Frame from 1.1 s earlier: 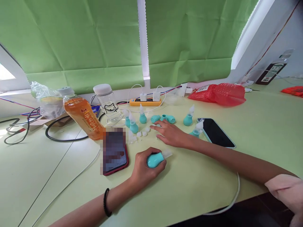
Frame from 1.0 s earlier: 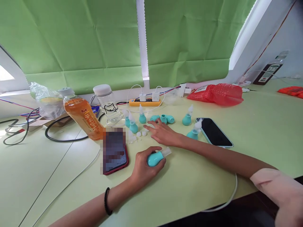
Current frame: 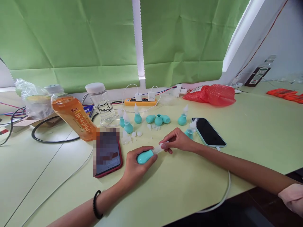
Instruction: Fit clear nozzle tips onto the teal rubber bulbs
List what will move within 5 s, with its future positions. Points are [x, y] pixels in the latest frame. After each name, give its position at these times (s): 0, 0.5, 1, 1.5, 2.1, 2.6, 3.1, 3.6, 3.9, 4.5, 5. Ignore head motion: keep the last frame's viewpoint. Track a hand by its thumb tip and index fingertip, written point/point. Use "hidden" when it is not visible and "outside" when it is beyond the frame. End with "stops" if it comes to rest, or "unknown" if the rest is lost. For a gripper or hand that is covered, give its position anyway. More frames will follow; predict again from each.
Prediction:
teal rubber bulb: [145, 157] [146, 160] [144, 130] [141, 126] stops
translucent nozzle tip: [162, 146] [160, 151] [155, 115] [142, 113] [140, 115] stops
clear plastic nozzle connector: hidden hidden hidden hidden [129, 140] [148, 137] [152, 138] [151, 149] stops
left hand: [156, 156]/[154, 150] [156, 158]/[156, 152] [151, 152]/[137, 132] [151, 160]/[158, 155] [158, 171]/[165, 169] [146, 154]/[144, 150] [146, 149]/[144, 138] [152, 153]/[151, 147] [149, 153]/[147, 152] [151, 151]/[149, 146] [151, 153]/[150, 149]
right hand: [162, 148]/[160, 147] [160, 149]/[160, 152] [146, 117]/[158, 120] [135, 116]/[141, 117] [130, 145]/[125, 139] [146, 143]/[147, 139] [151, 141]/[153, 143] [157, 152]/[150, 149] [155, 141]/[150, 137] [155, 147]/[154, 147] [156, 148]/[152, 148]

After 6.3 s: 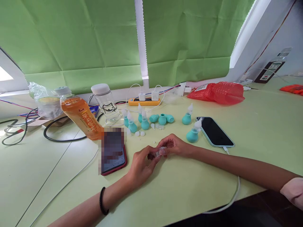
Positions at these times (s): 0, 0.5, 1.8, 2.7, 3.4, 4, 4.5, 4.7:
teal rubber bulb: [162, 119] [162, 119] [160, 143] [166, 147] [172, 154] [168, 155] [145, 158] [145, 158]
clear plastic nozzle connector: [159, 153] [157, 151] [148, 142] [155, 146] [157, 153] [153, 150] [140, 142] [142, 142]
left hand: [159, 158]/[159, 155] [160, 155]/[158, 150] [149, 144]/[148, 138] [155, 148]/[155, 144] [160, 157]/[162, 152] [156, 153]/[156, 146] [143, 142]/[145, 143] [143, 143]/[147, 146]
right hand: [160, 153]/[156, 152] [160, 148]/[157, 150] [160, 144]/[157, 134] [165, 149]/[163, 147] [172, 166]/[173, 163] [166, 165]/[165, 165] [156, 140]/[153, 131] [154, 144]/[154, 143]

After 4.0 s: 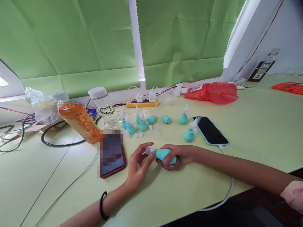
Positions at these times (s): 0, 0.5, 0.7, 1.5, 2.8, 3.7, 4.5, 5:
teal rubber bulb: [165, 156] [143, 160] [142, 160] [145, 162] [141, 159] [148, 124] [148, 128] [148, 128]
clear plastic nozzle connector: [151, 151] [138, 144] [140, 144] [147, 146] [148, 149] [151, 116] hidden hidden
translucent nozzle tip: [151, 127] [151, 127] [151, 127] hidden [152, 144] [152, 112] [150, 117] [150, 117]
left hand: [154, 154]/[154, 147] [140, 144]/[143, 145] [141, 144]/[145, 147] [148, 147]/[151, 147] [152, 152]/[155, 154] [146, 151]/[146, 139] [155, 163]/[161, 167] [155, 165]/[161, 166]
right hand: [164, 165]/[162, 166] [153, 142]/[150, 133] [152, 145]/[152, 144] [151, 128]/[150, 128] [154, 147]/[159, 143] [151, 110]/[153, 110] [140, 141]/[141, 131] [139, 144]/[133, 132]

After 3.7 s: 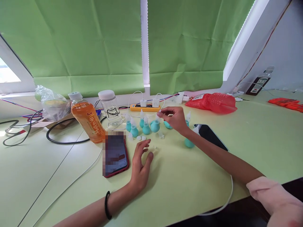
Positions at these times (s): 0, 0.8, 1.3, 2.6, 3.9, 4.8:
translucent nozzle tip: [159, 115] [155, 121] stops
clear plastic nozzle connector: hidden hidden [144, 143] [155, 151] stops
left hand: [151, 152]/[151, 141] [159, 164]/[165, 168] [159, 166]/[165, 168] [156, 157]/[157, 147] [158, 151]/[154, 143] [157, 151]/[155, 143]
right hand: [158, 114]/[159, 114] [144, 143]/[145, 133] [143, 146]/[138, 134] [163, 137]/[161, 131] [161, 152]/[158, 149] [161, 152]/[157, 153]

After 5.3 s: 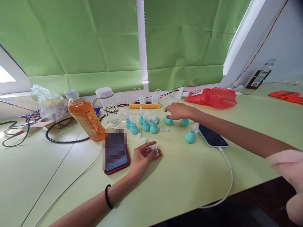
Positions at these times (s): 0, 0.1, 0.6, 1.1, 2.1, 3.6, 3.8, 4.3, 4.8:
teal rubber bulb: [168, 120] [168, 120] [168, 114] [169, 147] [166, 159] [167, 155] [168, 153] [170, 148] [171, 150]
clear plastic nozzle connector: [155, 150] [155, 150] [155, 150] [154, 148] [154, 159] [155, 154] [154, 152] [157, 147] [159, 149]
translucent nozzle tip: [144, 139] [144, 139] [144, 139] [144, 139] [144, 139] hidden hidden [150, 147] [152, 148]
left hand: [158, 149]/[157, 143] [158, 149]/[157, 141] [159, 149]/[156, 141] [160, 150]/[156, 142] [151, 153]/[153, 155] [142, 142]/[147, 137] [143, 143]/[148, 142] [154, 153]/[151, 146] [156, 153]/[152, 150]
right hand: [168, 118]/[165, 113] [169, 122]/[165, 116] [168, 117]/[166, 114] [172, 156]/[166, 147] [163, 164]/[160, 157] [160, 162]/[157, 156] [159, 160]/[156, 154] [163, 153]/[159, 145] [162, 157]/[159, 151]

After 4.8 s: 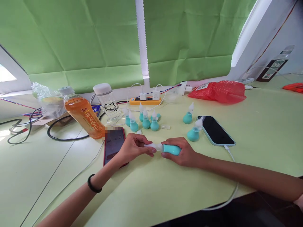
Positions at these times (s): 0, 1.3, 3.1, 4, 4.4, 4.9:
teal rubber bulb: [171, 149] [173, 124] stops
teal rubber bulb: [158, 117] [158, 117] [158, 117] [156, 149] [156, 146] [156, 146]
clear plastic nozzle connector: [159, 148] [178, 121] hidden hidden hidden hidden
translucent nozzle tip: [151, 146] [181, 119] [174, 115] stops
left hand: [155, 152]/[151, 149] [138, 139]/[140, 140] [145, 142]/[144, 143] [144, 145]/[146, 148] stops
right hand: [162, 156]/[159, 150] [174, 125]/[173, 120] [162, 112]/[153, 106] [154, 139]/[159, 146] [171, 126]/[170, 124] [168, 129]/[166, 132]

